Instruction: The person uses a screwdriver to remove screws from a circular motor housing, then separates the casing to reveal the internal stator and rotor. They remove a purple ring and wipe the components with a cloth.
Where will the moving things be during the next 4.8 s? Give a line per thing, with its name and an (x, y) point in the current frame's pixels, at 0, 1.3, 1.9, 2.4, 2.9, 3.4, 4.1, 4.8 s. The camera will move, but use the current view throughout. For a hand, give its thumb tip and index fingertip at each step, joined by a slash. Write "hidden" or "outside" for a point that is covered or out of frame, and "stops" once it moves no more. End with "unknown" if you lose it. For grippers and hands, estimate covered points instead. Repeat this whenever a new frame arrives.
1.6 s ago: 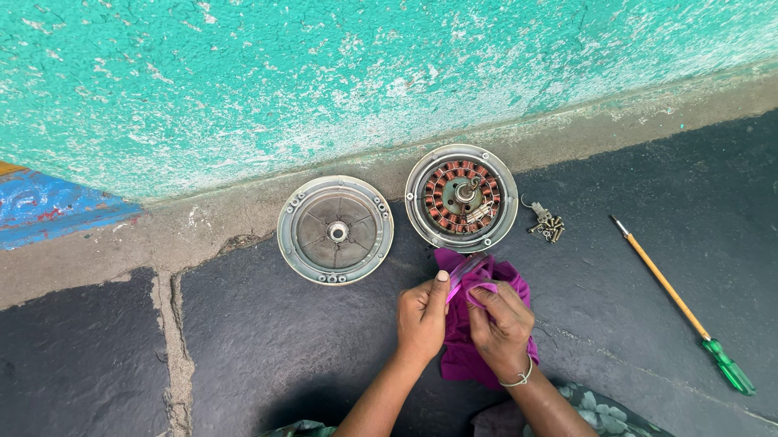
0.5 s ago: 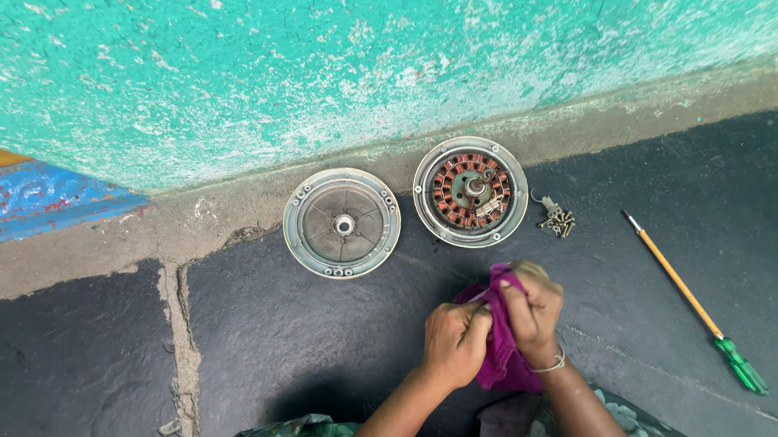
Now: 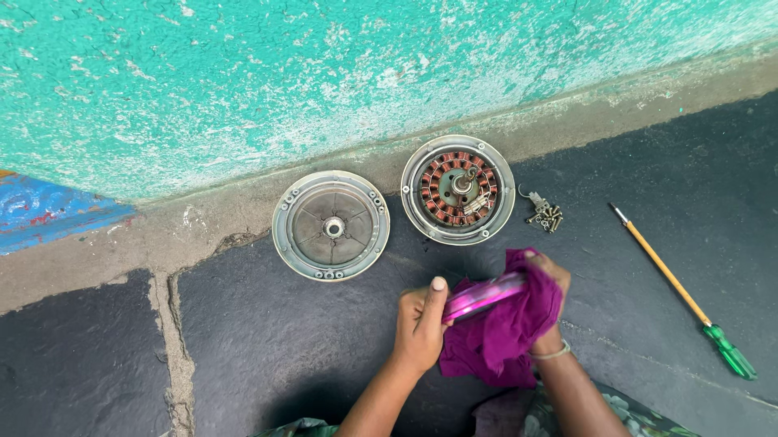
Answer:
purple ring: (483, 296) (354, 241) (226, 285) (249, 277) stops
purple cloth: (502, 328) (457, 319) (457, 319) (457, 318) (457, 319) (468, 314) (481, 283) (466, 310)
round metal motor cover: (332, 226) (332, 226) (332, 226) (332, 226) (332, 226) (337, 224) (415, 277) (449, 274)
left hand: (444, 283)/(447, 324) (285, 245)/(312, 271) (185, 336)/(215, 320) (219, 304)/(242, 290) (231, 268)/(252, 243) (301, 245)/(293, 239) (367, 268)/(384, 252) (394, 260)/(413, 247)
right hand: (508, 267)/(513, 265) (464, 291)/(454, 272) (456, 276)/(448, 263) (455, 273)/(449, 258) (455, 271)/(449, 255) (469, 265)/(467, 253) (491, 260)/(498, 235) (473, 299)/(472, 270)

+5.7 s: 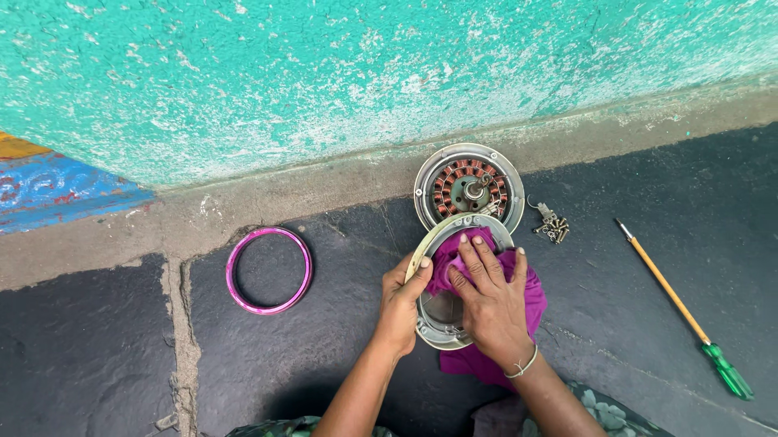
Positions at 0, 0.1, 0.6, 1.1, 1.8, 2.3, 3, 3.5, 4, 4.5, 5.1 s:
purple cloth: (486, 297) (487, 295) (476, 312) (499, 307) (482, 320) (494, 291) (497, 285) (492, 282) (486, 287) (477, 312) (464, 308)
round metal motor cover: (459, 280) (458, 277) (452, 274) (441, 261) (447, 262) (440, 259) (446, 254) (441, 249) (443, 251) (424, 246) (349, 221)
left hand: (428, 263)/(442, 250) (428, 261)/(440, 246) (431, 271)/(433, 246) (405, 253)/(418, 239) (409, 254)/(421, 242) (406, 254)/(416, 239) (415, 266)/(419, 237) (404, 265)/(411, 237) (405, 267)/(413, 240) (390, 260)/(391, 238) (304, 251)/(310, 231)
right hand: (466, 294)/(449, 268) (472, 293)/(456, 262) (462, 301)/(473, 283) (528, 276)/(516, 240) (460, 312)/(445, 292) (458, 296)/(453, 268) (454, 311)/(434, 288) (451, 315)/(431, 289) (444, 321)/(425, 299) (479, 321)/(460, 313) (510, 325)/(516, 297)

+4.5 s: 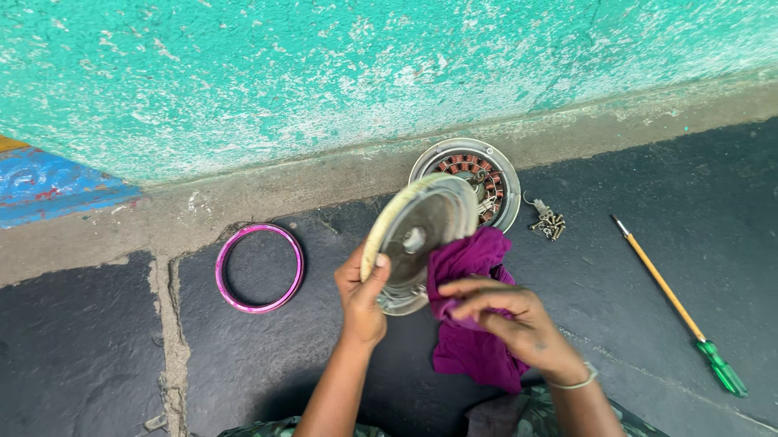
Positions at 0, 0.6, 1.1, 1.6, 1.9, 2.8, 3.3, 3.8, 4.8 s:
purple cloth: (474, 310) (461, 304) (503, 294) (490, 304) (488, 301) (482, 335) (485, 305) (480, 293) (474, 313)
round metal motor cover: (419, 243) (343, 218) (444, 254) (476, 284) (467, 280) (451, 256) (471, 279) (456, 265) (457, 262)
left hand: (385, 257)/(386, 235) (296, 249)/(302, 228) (405, 254)/(414, 236) (435, 263)/(449, 251) (428, 261)/(443, 249) (413, 261)/(417, 234) (439, 267)/(446, 246) (425, 259)/(433, 239) (439, 269)/(440, 239)
right hand: (476, 318)/(456, 310) (507, 322)/(513, 293) (523, 264)/(530, 249) (458, 315)/(442, 280) (450, 316)/(436, 277) (499, 300)/(479, 291) (451, 319)/(438, 288) (466, 289)/(485, 245) (463, 295)/(475, 262)

